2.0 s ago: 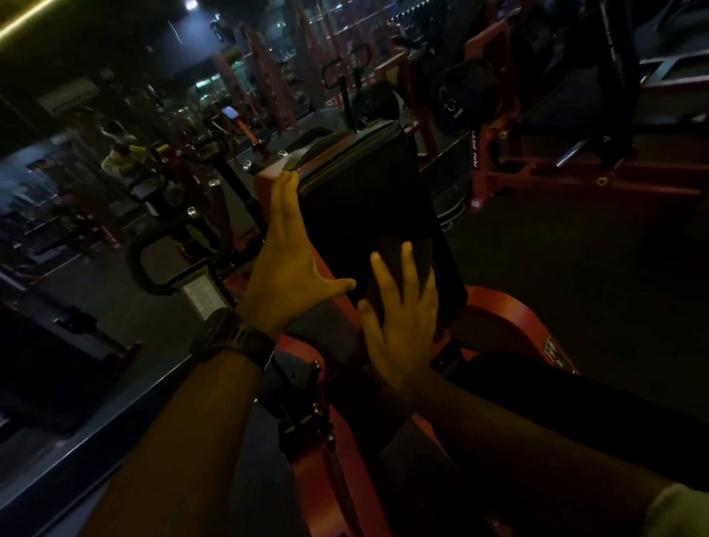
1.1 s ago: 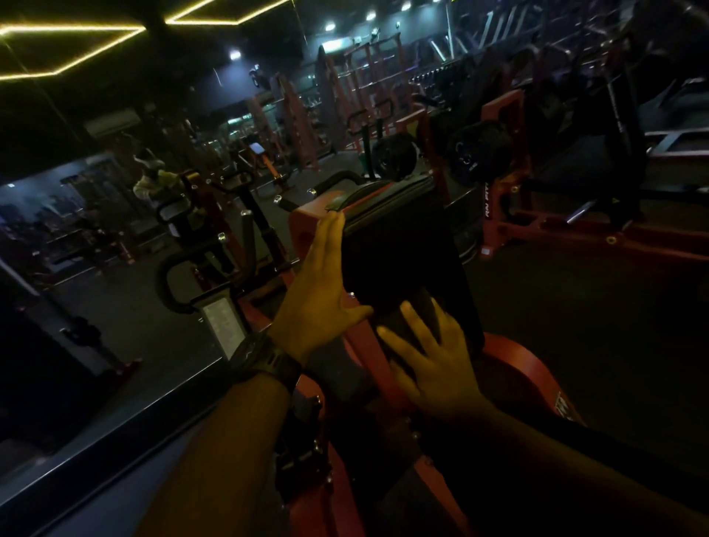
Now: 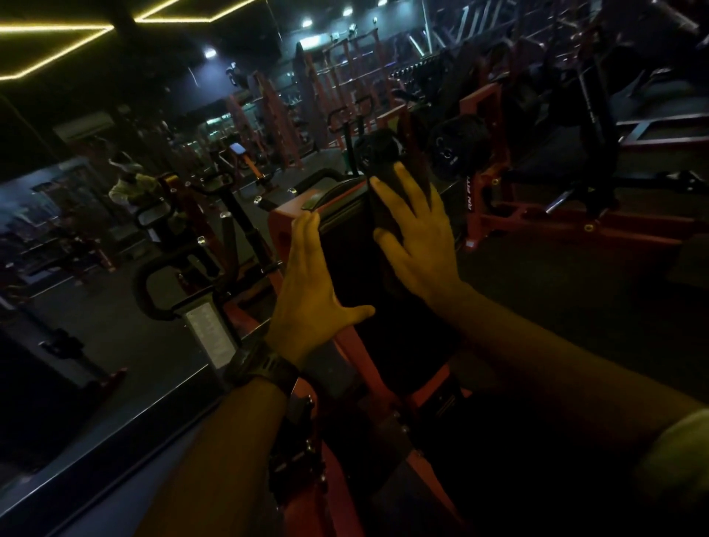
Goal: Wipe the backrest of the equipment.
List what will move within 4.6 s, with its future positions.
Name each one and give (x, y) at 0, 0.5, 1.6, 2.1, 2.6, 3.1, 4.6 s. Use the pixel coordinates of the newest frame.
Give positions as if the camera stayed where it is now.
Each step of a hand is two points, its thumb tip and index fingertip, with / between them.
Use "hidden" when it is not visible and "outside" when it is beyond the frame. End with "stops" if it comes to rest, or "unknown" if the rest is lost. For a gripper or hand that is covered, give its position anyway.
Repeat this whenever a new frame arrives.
dark folded cleaning cloth: (401, 205) (419, 226) (453, 321) (415, 363) (412, 268) (375, 245) (336, 209)
left hand: (379, 308)/(314, 210) (376, 314)/(318, 210) (371, 314)/(314, 213) (365, 317)/(311, 213) (370, 311)/(313, 213) (376, 302)/(305, 213) (360, 262)/(298, 213)
right hand: (380, 227)/(382, 177) (404, 257)/(413, 211) (436, 309)/(457, 283) (388, 335)/(409, 301) (391, 271)/(414, 231) (366, 253)/(371, 206) (327, 222)/(315, 203)

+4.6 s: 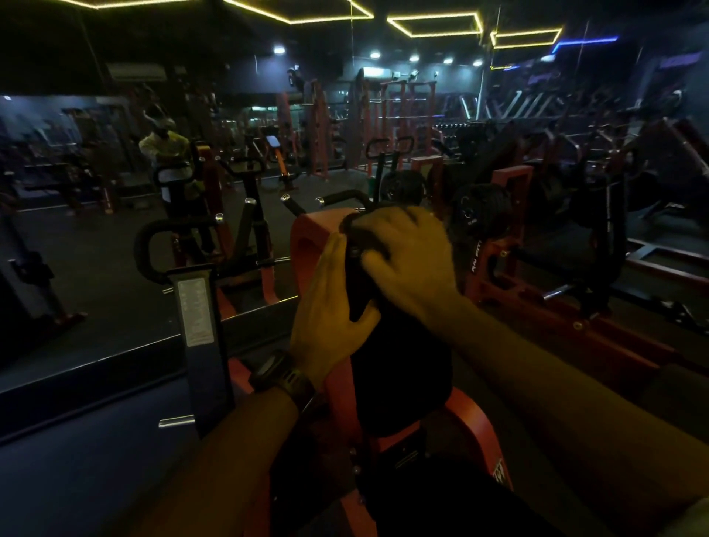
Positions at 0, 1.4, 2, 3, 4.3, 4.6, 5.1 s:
dark folded cleaning cloth: (377, 238) (434, 231) (443, 295) (444, 260) (443, 314) (449, 367) (447, 340)
left hand: (382, 294)/(341, 230) (374, 296)/(343, 232) (416, 294)/(405, 230) (421, 303)/(416, 240) (427, 333)/(425, 272) (421, 336)/(425, 276) (422, 338)/(427, 278)
right hand: (366, 248)/(358, 225) (434, 217)/(438, 199) (456, 282)/(460, 263) (451, 236)/(456, 208) (449, 298)/(444, 276) (450, 359)/(453, 339) (450, 327)/(445, 317)

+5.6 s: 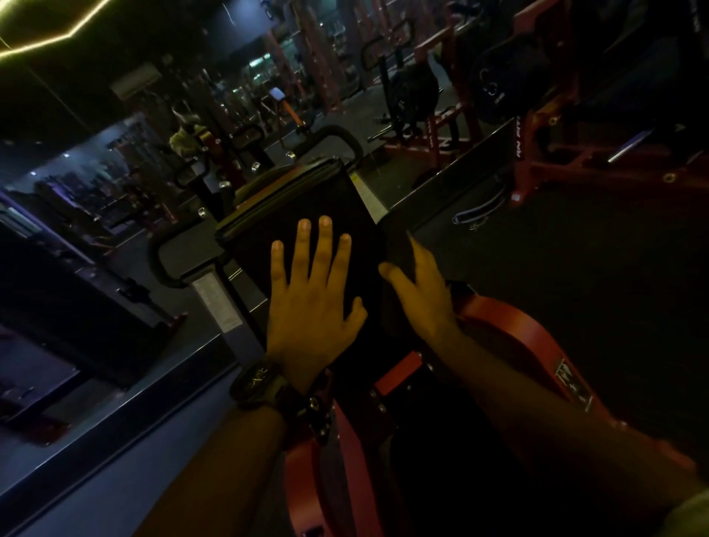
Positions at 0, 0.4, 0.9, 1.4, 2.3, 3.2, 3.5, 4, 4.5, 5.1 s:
dark folded cleaning cloth: (397, 266) (368, 211) (381, 236) (369, 203) (404, 288) (372, 229) (383, 242) (425, 301) (410, 357) (411, 355)
left hand: (356, 290)/(336, 230) (351, 278)/(329, 221) (347, 282)/(329, 222) (347, 283)/(331, 222) (356, 288)/(338, 229) (359, 293)/(343, 236) (354, 293)/(341, 234) (350, 308)/(343, 252) (349, 336)/(357, 285) (343, 346)/(354, 297)
right hand: (378, 265)/(388, 237) (363, 235)/(366, 183) (375, 254)/(369, 201) (363, 216)/(369, 165) (399, 270)/(390, 240) (374, 211)/(367, 180) (374, 220)/(373, 185) (417, 305)/(431, 271) (388, 352)/(425, 338) (405, 348)/(436, 336)

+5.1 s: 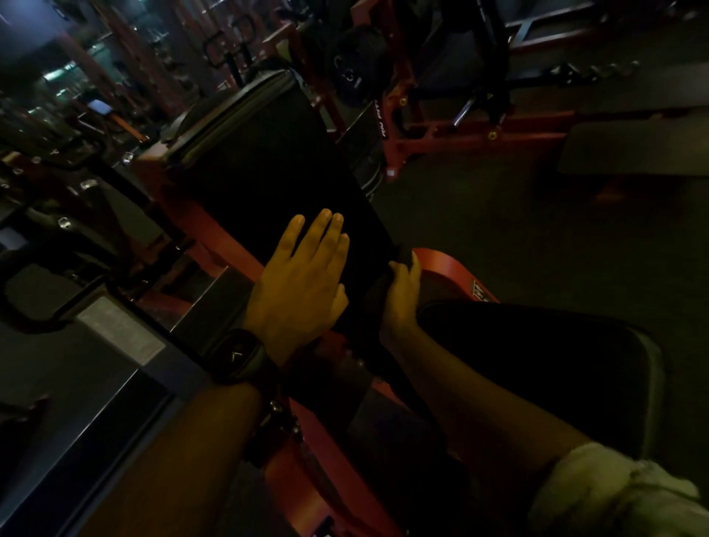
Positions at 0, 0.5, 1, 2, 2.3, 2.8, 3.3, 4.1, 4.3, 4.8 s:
dark folded cleaning cloth: (390, 282) (377, 307) (384, 295) (387, 285) (370, 302) (225, 205) (210, 188) (243, 224) (288, 276) (311, 285)
left hand: (335, 282)/(333, 228) (335, 287)/(334, 232) (327, 285)/(326, 233) (321, 287)/(325, 235) (292, 273)/(284, 209) (191, 209)/(168, 123) (202, 209)/(187, 128) (189, 210)/(183, 133) (187, 214)/(176, 132) (192, 218)/(176, 131)
right hand: (385, 275)/(405, 259) (375, 289)/(401, 271) (379, 278)/(405, 261) (380, 266)/(406, 254) (353, 303)/(385, 268) (234, 223)/(195, 197) (228, 234)/(198, 210) (261, 258)/(234, 242) (294, 295)/(277, 288) (334, 321)/(309, 315)

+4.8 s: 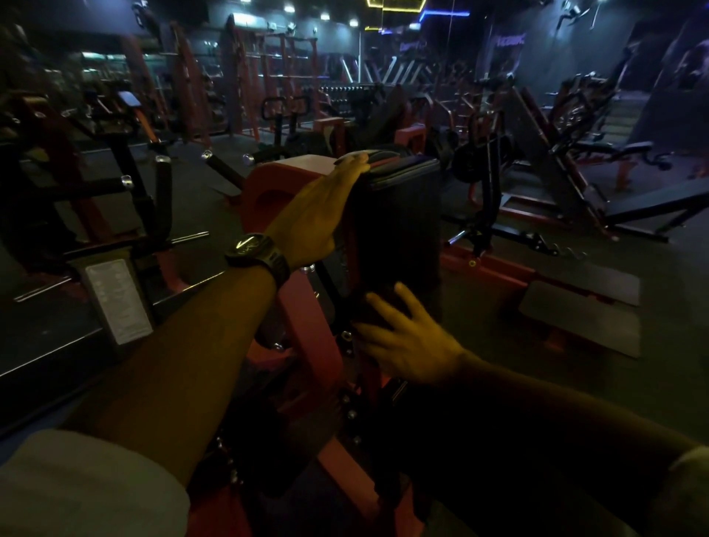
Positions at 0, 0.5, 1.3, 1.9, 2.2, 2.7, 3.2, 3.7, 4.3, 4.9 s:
dark folded cleaning cloth: (374, 316) (376, 314) (376, 269) (383, 280) (413, 233) (443, 216) (423, 331) (546, 387) hidden hidden
left hand: (321, 224)/(360, 162) (322, 226)/(364, 163) (331, 229)/(365, 164) (330, 225)/(362, 162) (340, 241)/(356, 166) (349, 265)/(358, 186) (382, 322)/(383, 260) (581, 378)/(566, 357) unknown
right hand: (383, 354)/(363, 341) (387, 338)/(367, 335) (384, 295)/(363, 285) (375, 312)/(356, 289) (397, 248)/(409, 205) (438, 212)/(449, 184) (414, 328)/(437, 311) (589, 364)/(583, 335) unknown

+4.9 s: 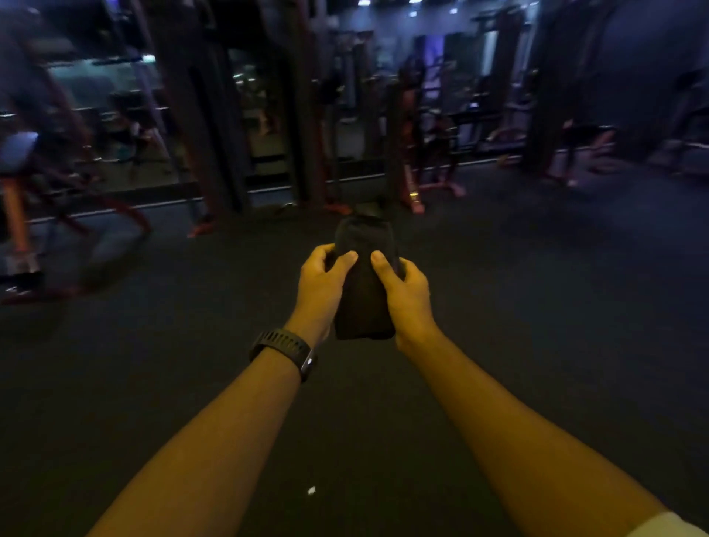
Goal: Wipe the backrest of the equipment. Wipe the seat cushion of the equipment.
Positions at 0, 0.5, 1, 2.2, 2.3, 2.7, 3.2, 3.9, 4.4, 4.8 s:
dark folded cleaning cloth: (364, 277) (448, 179) (452, 139) (521, 102) (525, 100) (542, 98) (545, 91) (528, 89) (506, 93) (481, 102)
left hand: (352, 252)/(349, 248) (442, 154)/(441, 155) (447, 127)/(447, 128) (520, 94)/(519, 96) (526, 91)/(524, 93) (543, 90)/(542, 90) (543, 86)/(542, 87) (527, 84)/(525, 86) (503, 89)/(502, 91) (480, 99)/(475, 103)
right hand: (375, 252)/(376, 259) (464, 157)/(460, 165) (461, 125)/(461, 131) (526, 92)/(528, 96) (532, 90)/(533, 94) (549, 88)/(549, 92) (548, 85)/(549, 86) (529, 83)/(528, 85) (506, 88)/(505, 89) (483, 100)/(479, 99)

